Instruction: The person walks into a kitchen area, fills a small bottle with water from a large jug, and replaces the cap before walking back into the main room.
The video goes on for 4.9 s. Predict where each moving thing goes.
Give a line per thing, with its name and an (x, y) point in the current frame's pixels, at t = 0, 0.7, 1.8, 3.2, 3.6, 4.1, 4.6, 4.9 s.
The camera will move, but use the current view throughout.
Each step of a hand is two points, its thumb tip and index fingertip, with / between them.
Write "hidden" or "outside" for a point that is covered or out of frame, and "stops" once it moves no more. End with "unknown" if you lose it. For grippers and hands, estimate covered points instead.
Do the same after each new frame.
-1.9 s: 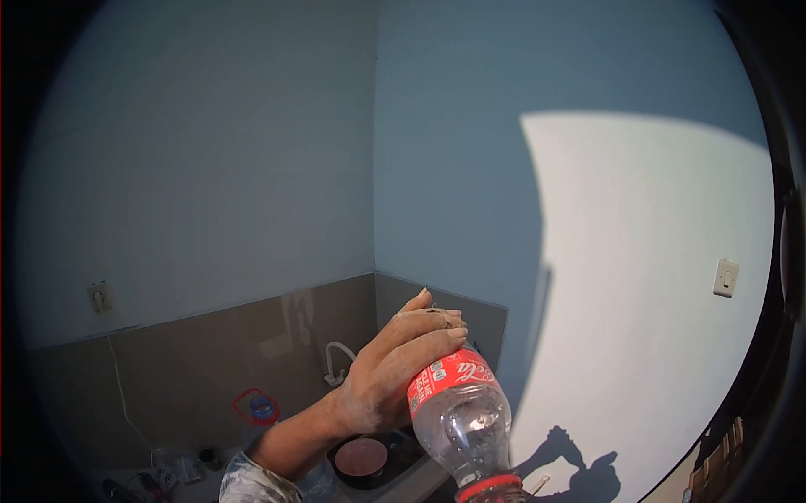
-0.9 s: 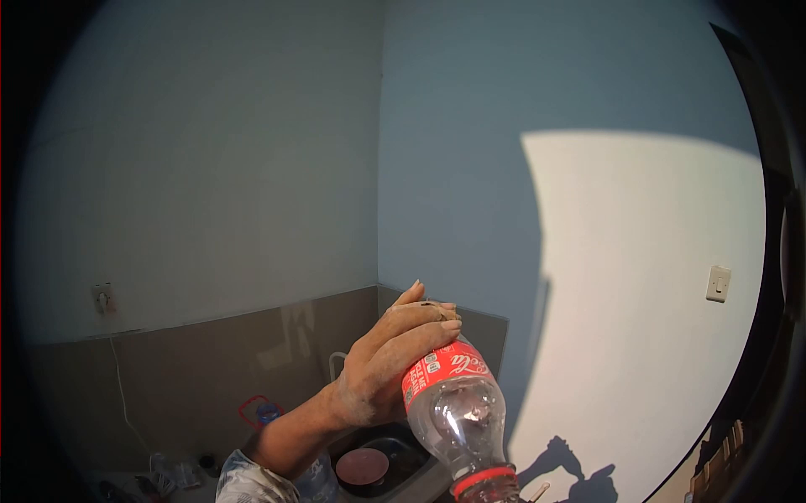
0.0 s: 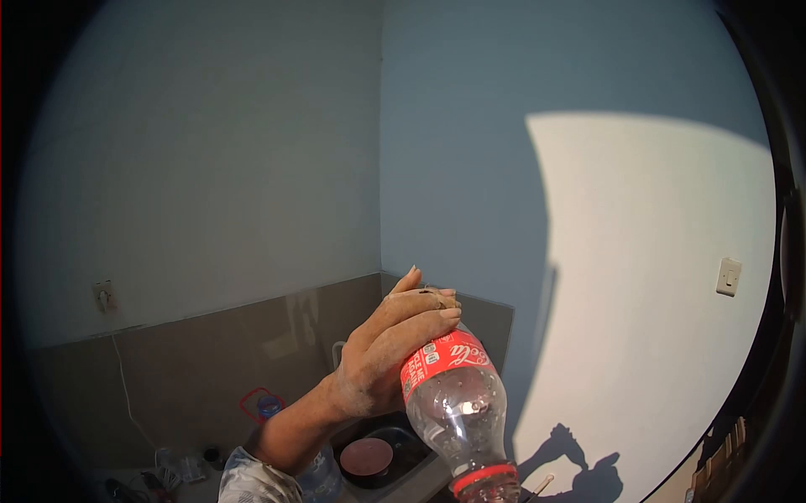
small clear Coca-Cola bottle: (449, 384) (453, 371) (461, 382) (414, 488) (427, 500) outside outside outside
large clear water jug with red handle: (311, 473) (311, 473) (311, 473) (289, 446) (287, 446) (309, 454) (345, 472) (356, 477)
right hand: outside/(509, 500) outside/(508, 501) outside (406, 494)/(418, 482) outside/(432, 495) outside/(449, 502) outside/(454, 498) outside

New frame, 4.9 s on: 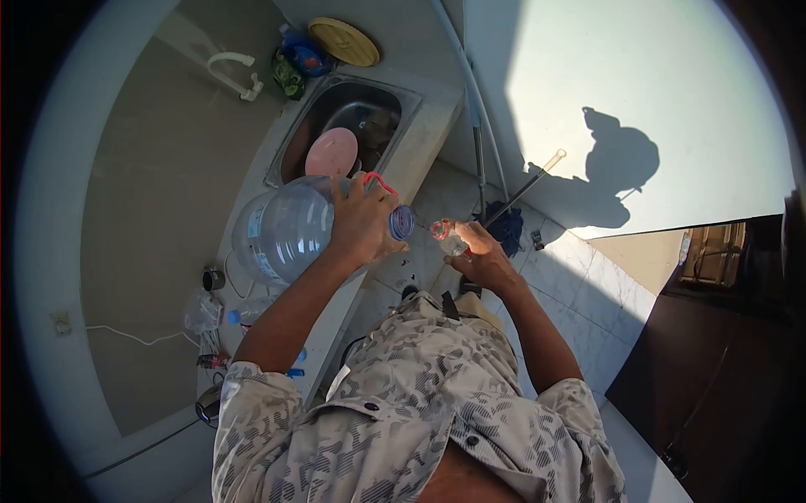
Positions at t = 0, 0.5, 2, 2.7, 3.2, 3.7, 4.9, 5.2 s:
small clear Coca-Cola bottle: (453, 240) (462, 253) stops
large clear water jug with red handle: (300, 230) (327, 232) (330, 239) stops
left hand: (399, 248)/(394, 202) (421, 253)/(418, 215) (425, 255)/(427, 227) (424, 253)/(428, 228) (427, 242)/(429, 227) (426, 256)/(428, 227) (430, 243)/(432, 230) (431, 242)/(433, 231)

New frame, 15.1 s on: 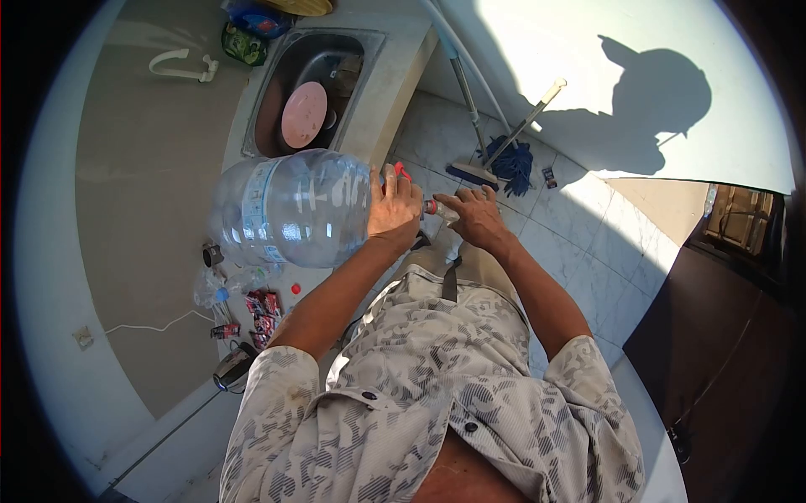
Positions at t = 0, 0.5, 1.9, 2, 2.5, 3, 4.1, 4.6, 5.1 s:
small clear Coca-Cola bottle: (450, 220) (445, 219) (377, 222) (371, 221) (360, 217) (341, 230) (338, 264) (333, 267) (332, 268)
large clear water jug with red handle: (304, 209) (300, 208) (207, 219) stops
small red bottle cap: (296, 288) (296, 288) (296, 288) (296, 288) (288, 278) (277, 264) (305, 267) (314, 262) (301, 272)
left hand: (409, 201)/(408, 192) (401, 206)/(400, 190) (136, 258)/(122, 252) (134, 274)/(118, 276) (309, 291)/(299, 284) (284, 259)/(280, 255) (315, 278)/(302, 257) (304, 286)/(288, 259) (309, 283)/(296, 261)
right hand: (453, 227)/(437, 196) (445, 228)/(436, 192) (376, 232)/(365, 197) (371, 232)/(359, 196) (365, 230)/(348, 196) (347, 248)/(325, 217) (347, 279)/(317, 250) (343, 284)/(313, 254) (342, 284)/(311, 256)

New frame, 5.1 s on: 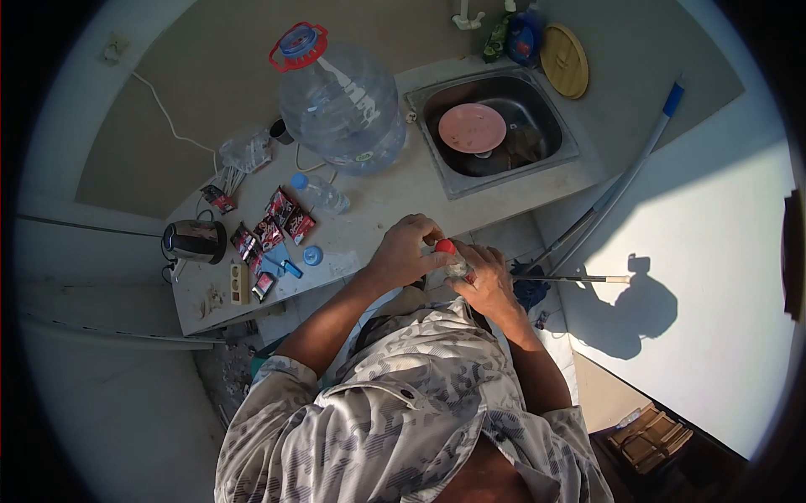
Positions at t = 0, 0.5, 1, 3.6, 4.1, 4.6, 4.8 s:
small clear Coca-Cola bottle: (460, 267) (453, 272) (459, 274) hidden (483, 290) (530, 293) (542, 328)
small red bottle cap: (445, 248) (438, 253) (449, 257) hidden (486, 270) (544, 275) (559, 320)
left hand: (448, 263)/(447, 236) (441, 271)/(439, 247) (334, 259)/(325, 242) unknown

